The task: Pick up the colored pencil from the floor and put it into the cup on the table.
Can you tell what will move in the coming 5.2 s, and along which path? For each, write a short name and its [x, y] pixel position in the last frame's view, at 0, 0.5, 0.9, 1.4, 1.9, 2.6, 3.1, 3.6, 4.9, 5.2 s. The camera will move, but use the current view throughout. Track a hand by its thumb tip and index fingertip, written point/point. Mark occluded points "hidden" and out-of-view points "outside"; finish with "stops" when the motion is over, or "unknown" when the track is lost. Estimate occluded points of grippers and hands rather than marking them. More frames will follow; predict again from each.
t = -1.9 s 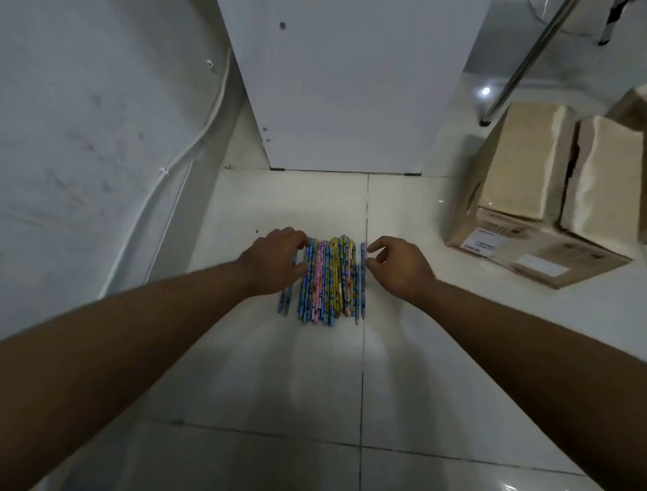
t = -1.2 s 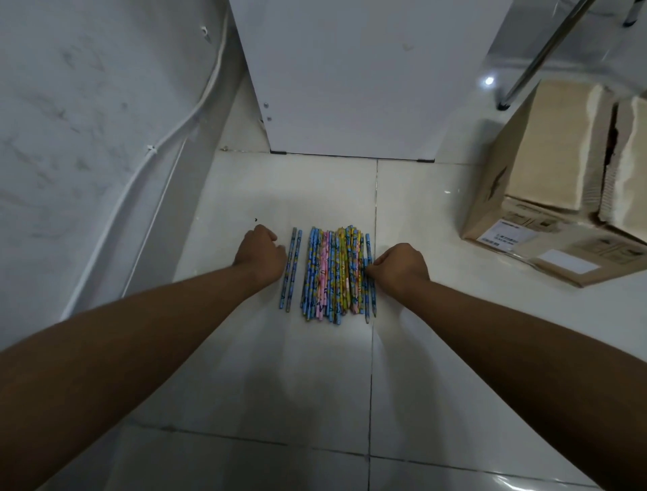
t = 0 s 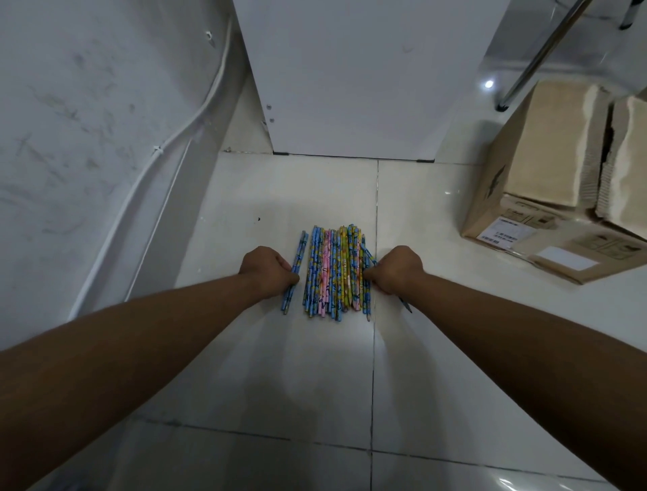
bunch of colored pencils: [384, 277] [388, 268] [371, 268] [377, 268] [376, 268] [370, 246] [357, 240] [381, 217] hidden hidden
left hand: [298, 279]/[288, 277] [299, 270]/[290, 272] [308, 252]/[304, 264] [319, 263]/[283, 253] [304, 263]/[290, 269] [322, 227]/[318, 243] [356, 237]/[354, 243] [374, 241]/[371, 224] unknown
right hand: [361, 273]/[382, 276] [381, 262]/[381, 274] [353, 266]/[372, 273] [370, 258]/[372, 274] [365, 251]/[365, 264] [365, 237]/[363, 246] [360, 216]/[335, 234] [373, 211]/[367, 209] unknown

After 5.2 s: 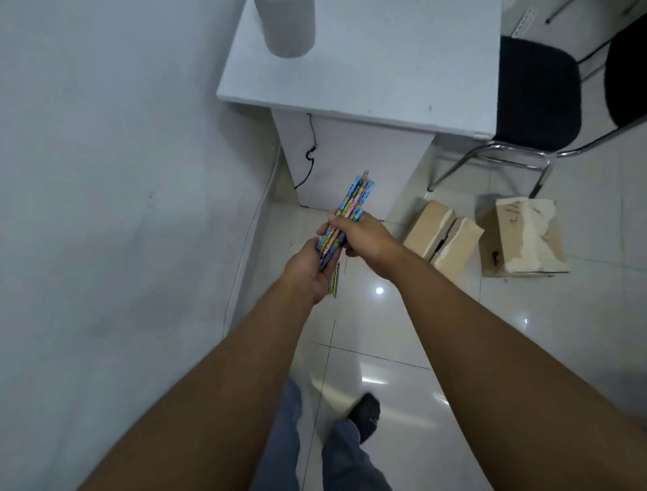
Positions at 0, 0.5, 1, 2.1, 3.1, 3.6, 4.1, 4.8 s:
bunch of colored pencils: [345, 220] [312, 155] [309, 30] outside outside stops
left hand: [320, 240]/[334, 243] [287, 177]/[301, 182] [264, 78]/[276, 87] outside/[260, 8] [255, 12]/[241, 17] [238, 11]/[237, 6] [251, 110]/[250, 101] [280, 261]/[275, 249]
right hand: [333, 216]/[323, 230] [293, 142]/[294, 156] [298, 12]/[297, 30] outside outside outside [291, 97]/[292, 87] [354, 250]/[352, 240]

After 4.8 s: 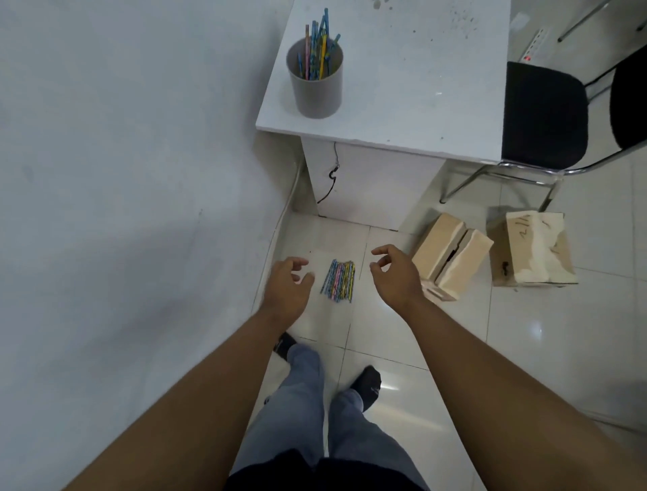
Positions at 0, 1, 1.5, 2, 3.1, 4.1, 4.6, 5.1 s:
left hand: [311, 272]/[307, 262] [315, 302]/[315, 296] [329, 288]/[329, 281] [335, 271]/[330, 265] [333, 275]/[328, 275] [333, 280]/[327, 282] [330, 272]/[326, 276] [334, 268]/[332, 273]
right hand: [373, 264]/[372, 256] [356, 301]/[358, 299] [352, 287]/[352, 285] [347, 278]/[353, 279] [348, 271]/[350, 276] [347, 278]/[356, 280] [359, 268]/[358, 276] [347, 276]/[356, 278]

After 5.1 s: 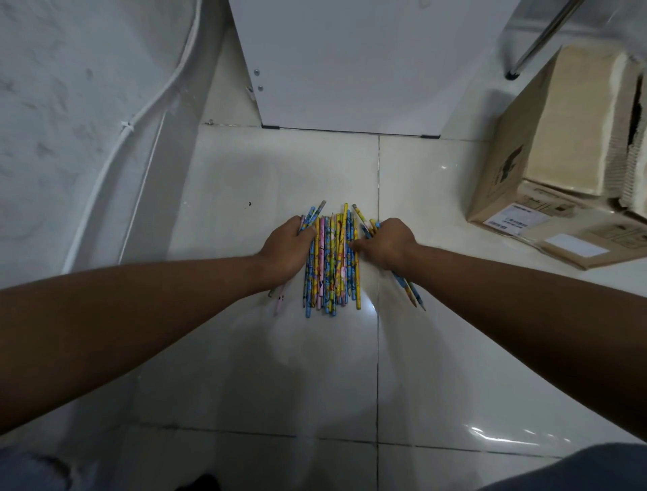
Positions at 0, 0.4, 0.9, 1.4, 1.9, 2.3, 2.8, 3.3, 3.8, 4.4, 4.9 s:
bunch of colored pencils: [389, 257] [388, 236] [351, 219] [347, 219] [367, 211] hidden hidden hidden hidden hidden hidden
left hand: [313, 224]/[310, 239] [318, 213]/[312, 234] [339, 202]/[347, 218] [348, 202]/[357, 215] [359, 195]/[383, 225] unknown
right hand: [347, 243]/[372, 246] [374, 210]/[372, 227] [353, 191]/[334, 201] [347, 170]/[333, 181] [373, 119]/[353, 143] unknown

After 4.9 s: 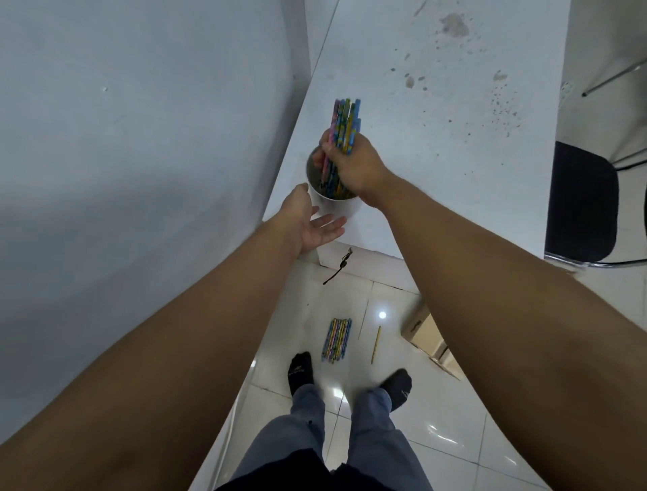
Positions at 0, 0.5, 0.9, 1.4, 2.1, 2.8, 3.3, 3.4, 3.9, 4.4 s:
bunch of colored pencils: [341, 148] [334, 160] [339, 163] [339, 163] [339, 163] hidden hidden hidden hidden hidden
yellow pencil: [376, 344] [376, 344] [376, 344] [376, 344] [376, 344] [376, 344] [376, 344] [376, 344] [375, 344] [356, 342]
left hand: [313, 187]/[325, 208] [308, 187]/[326, 208] [308, 197]/[321, 210] [320, 296]/[329, 302] [338, 401]/[341, 403] [321, 359]/[321, 360] [334, 338]/[333, 338] [336, 333]/[334, 332] [339, 329]/[337, 327] [337, 328]/[334, 328]
right hand: [330, 147]/[323, 151] [334, 149]/[333, 122] [361, 158]/[348, 152] [385, 311]/[380, 302] [402, 405]/[402, 398] [368, 372]/[366, 368] [367, 347]/[371, 347] [369, 341]/[375, 342] [371, 334]/[379, 335] [354, 331]/[353, 337]

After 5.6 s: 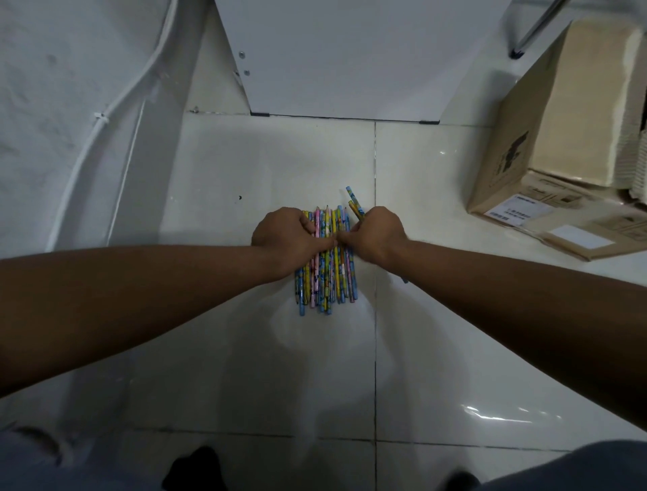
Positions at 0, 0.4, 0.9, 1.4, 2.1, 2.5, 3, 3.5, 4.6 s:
yellow pencil: [372, 231] [373, 231] [376, 248] hidden hidden hidden hidden hidden hidden
bunch of colored pencils: [339, 248] [343, 248] [351, 245] [352, 243] [354, 224] [407, 37] hidden hidden hidden
left hand: [339, 237]/[309, 237] [341, 243]/[314, 248] [337, 243]/[323, 252] [344, 223]/[335, 237] [316, 165]/[322, 183] outside unknown
right hand: [334, 234]/[356, 240] [350, 223]/[360, 238] [365, 206]/[366, 220] [361, 206]/[357, 229] [375, 188]/[363, 197] outside unknown

